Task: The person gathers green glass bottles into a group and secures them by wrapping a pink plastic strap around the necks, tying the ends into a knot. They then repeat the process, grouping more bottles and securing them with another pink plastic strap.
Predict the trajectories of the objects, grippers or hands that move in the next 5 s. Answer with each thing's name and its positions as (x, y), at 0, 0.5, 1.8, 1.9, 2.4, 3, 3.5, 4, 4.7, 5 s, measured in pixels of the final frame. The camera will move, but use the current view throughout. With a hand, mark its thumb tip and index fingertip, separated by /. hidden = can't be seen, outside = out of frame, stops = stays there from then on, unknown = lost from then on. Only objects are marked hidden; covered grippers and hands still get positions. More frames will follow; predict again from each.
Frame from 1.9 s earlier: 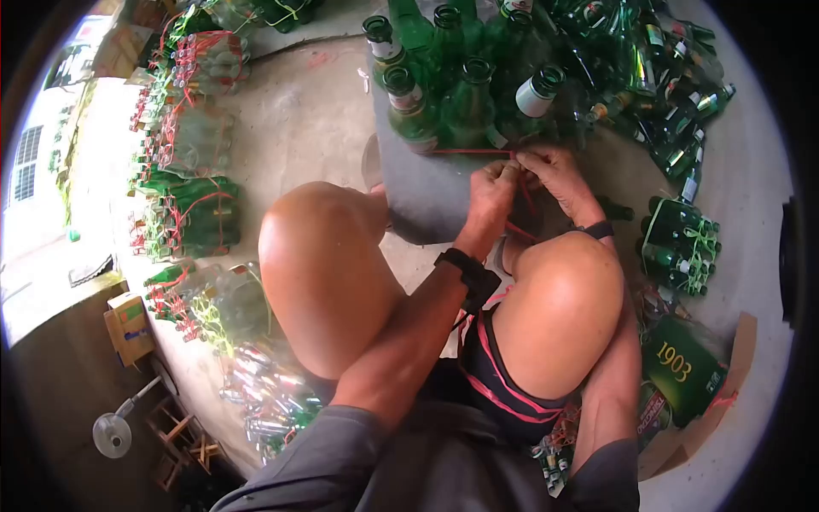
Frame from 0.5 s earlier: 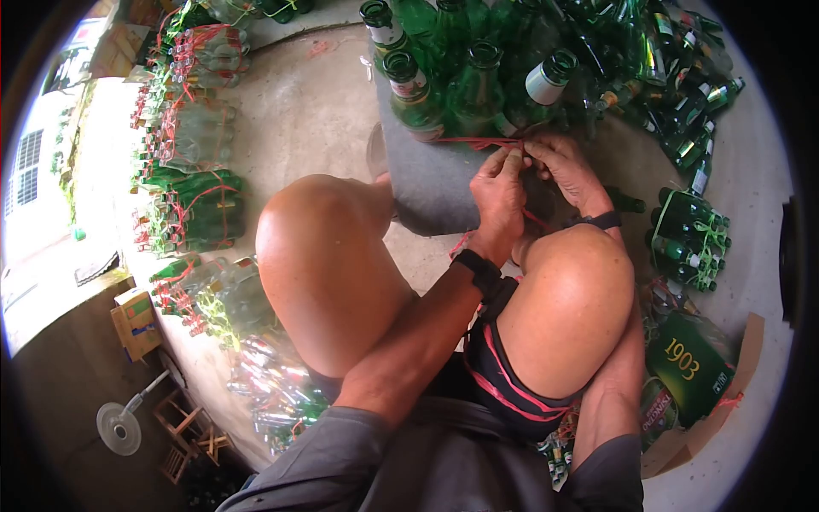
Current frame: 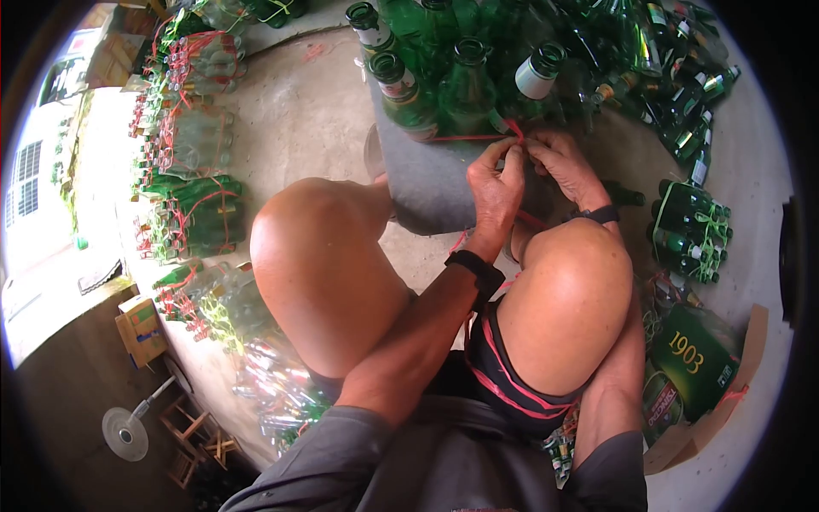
right hand: (526, 141)/(521, 149) (525, 143)/(521, 149) (530, 144)/(529, 143) (531, 145)/(526, 145) (530, 142)/(519, 143) (528, 141)/(519, 144) (526, 137)/(521, 147) (530, 133)/(526, 142) (527, 135)/(520, 133) (529, 131)/(522, 128)

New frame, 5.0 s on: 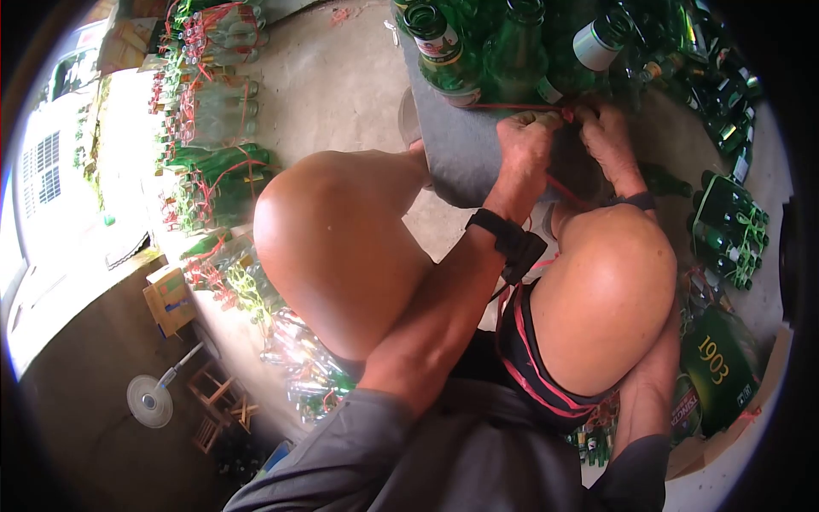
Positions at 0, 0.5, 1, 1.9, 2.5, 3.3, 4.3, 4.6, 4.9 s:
pink plastic strap: (566, 115) (562, 120) (561, 145) (570, 170) stops
bunch of green glass bottles: (509, 46) (509, 46) (509, 46) (509, 46) (509, 46) (488, 42) (490, 50) stops
left hand: (559, 114)/(557, 121) (557, 139)/(564, 145) (566, 189)/(559, 166) (378, 37)/(401, 9) unknown
right hand: (578, 104)/(570, 100) (601, 119)/(596, 117) (641, 209)/(636, 213) (767, 266)/(761, 249) outside (491, 28)/(505, 10) (509, 49)/(531, 20) (516, 69)/(538, 45) (520, 70)/(538, 48)

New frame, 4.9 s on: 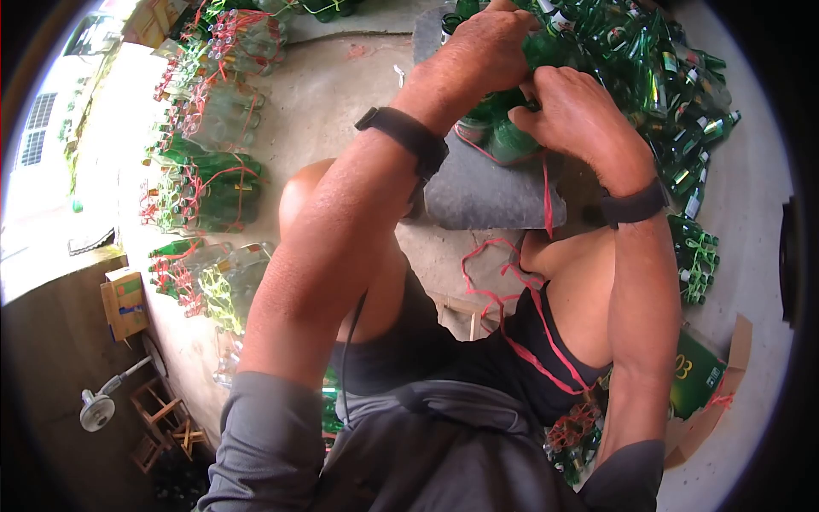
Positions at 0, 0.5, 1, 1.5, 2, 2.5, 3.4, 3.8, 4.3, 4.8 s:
bunch of green glass bottles: (505, 102) (505, 105) (510, 102) (513, 97) (512, 94) (510, 92) (509, 93) (510, 94) (508, 93) (511, 87)
left hand: (515, 56)/(532, 30) (516, 59)/(534, 31) (515, 57)/(540, 27) (513, 60)/(529, 16) (502, 54)/(508, 31) (490, 60)/(490, 26) (488, 72)/(488, 62) (486, 74)/(487, 63) (486, 75)/(486, 63) (489, 71)/(490, 55)
right hand: (530, 113)/(542, 101) (515, 106)/(540, 89) (518, 110)/(541, 96) (539, 63)/(553, 83) (516, 29)/(508, 14) (503, 38)/(514, 29) (517, 53)/(529, 44) (516, 61)/(533, 47) (519, 66)/(542, 63) (512, 58)/(554, 64)

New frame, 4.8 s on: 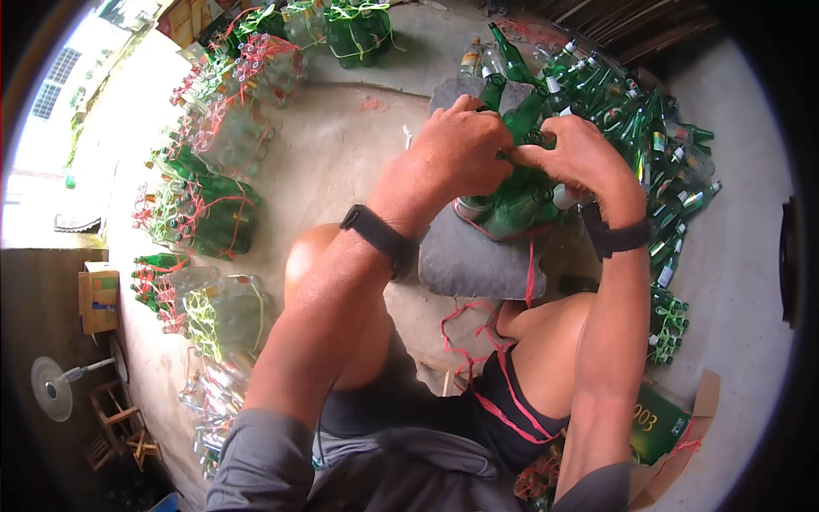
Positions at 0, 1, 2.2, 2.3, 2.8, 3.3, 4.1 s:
left hand: (501, 164)/(503, 149) (527, 145)/(523, 130) (525, 162)/(530, 148) (525, 162)/(531, 147) (525, 167)/(530, 152) (526, 169)/(533, 154) (532, 170)/(537, 159)
right hand: (522, 155)/(556, 163) (531, 102)/(541, 85) (532, 103)/(547, 102) (534, 97)/(547, 97) (538, 98)/(533, 88) (531, 95)/(536, 87) (531, 94)/(535, 85)

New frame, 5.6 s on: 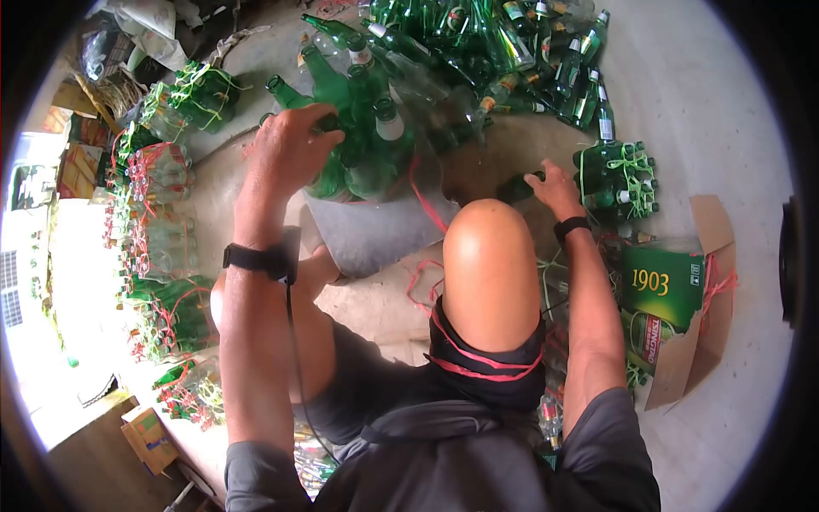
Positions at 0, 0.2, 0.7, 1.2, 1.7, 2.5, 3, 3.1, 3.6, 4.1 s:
bunch of green glass bottles: (348, 134) (351, 132) (338, 133) (332, 133) (329, 138) (334, 139) (333, 143) (335, 144) (320, 136) (317, 139)
green glass bottle: (518, 188) (514, 186) (529, 171) outside (307, 55) (301, 79) (290, 80) (289, 84) (296, 89) (296, 93)
left hand: (336, 135)/(335, 112) (335, 136)/(333, 111) (334, 135)/(332, 116) (334, 138)/(329, 118) (338, 140)/(331, 117) (341, 142)/(335, 121) (343, 145)/(337, 121) (345, 146)/(340, 122) (343, 148)/(341, 131) (347, 151)/(344, 133)
right hand: (529, 176)/(545, 165) (523, 172)/(536, 173) (552, 155)/(564, 161) outside outside (294, 25)/(332, 14) (269, 30)/(300, 13) (267, 34)/(296, 17) (279, 57)/(306, 41) (287, 69)/(309, 49)

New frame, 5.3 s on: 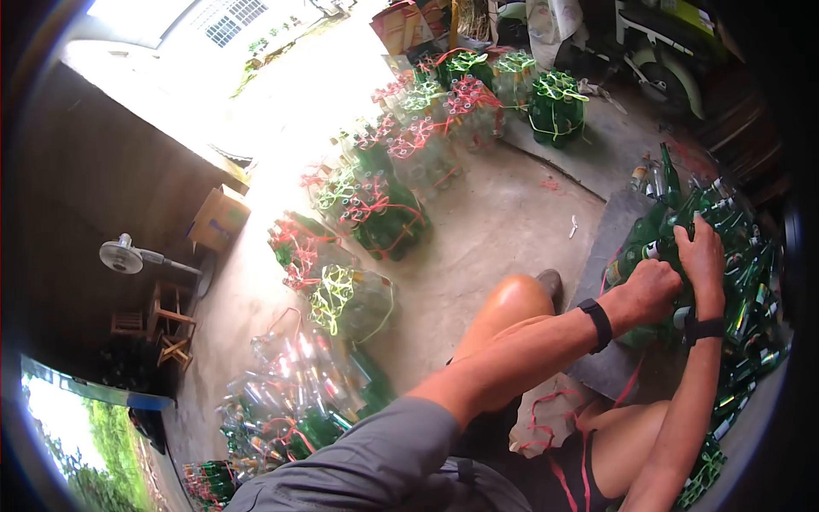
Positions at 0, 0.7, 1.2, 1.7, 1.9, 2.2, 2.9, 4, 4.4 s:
left hand: (663, 303)/(667, 296) (663, 308)/(673, 294) (666, 300)/(676, 285) (666, 296)/(668, 282) (667, 297)/(665, 281) (669, 294)/(669, 280) (664, 294)/(663, 280) (659, 247)/(659, 235) (657, 249)/(653, 245)
right hand: (683, 225)/(695, 230) (676, 228)/(687, 231) (673, 237)/(686, 240) (670, 235)/(682, 240) (674, 229)/(684, 247) (671, 227)/(682, 238) (669, 227)/(681, 244) (667, 206)/(671, 211) (654, 194)/(660, 201)

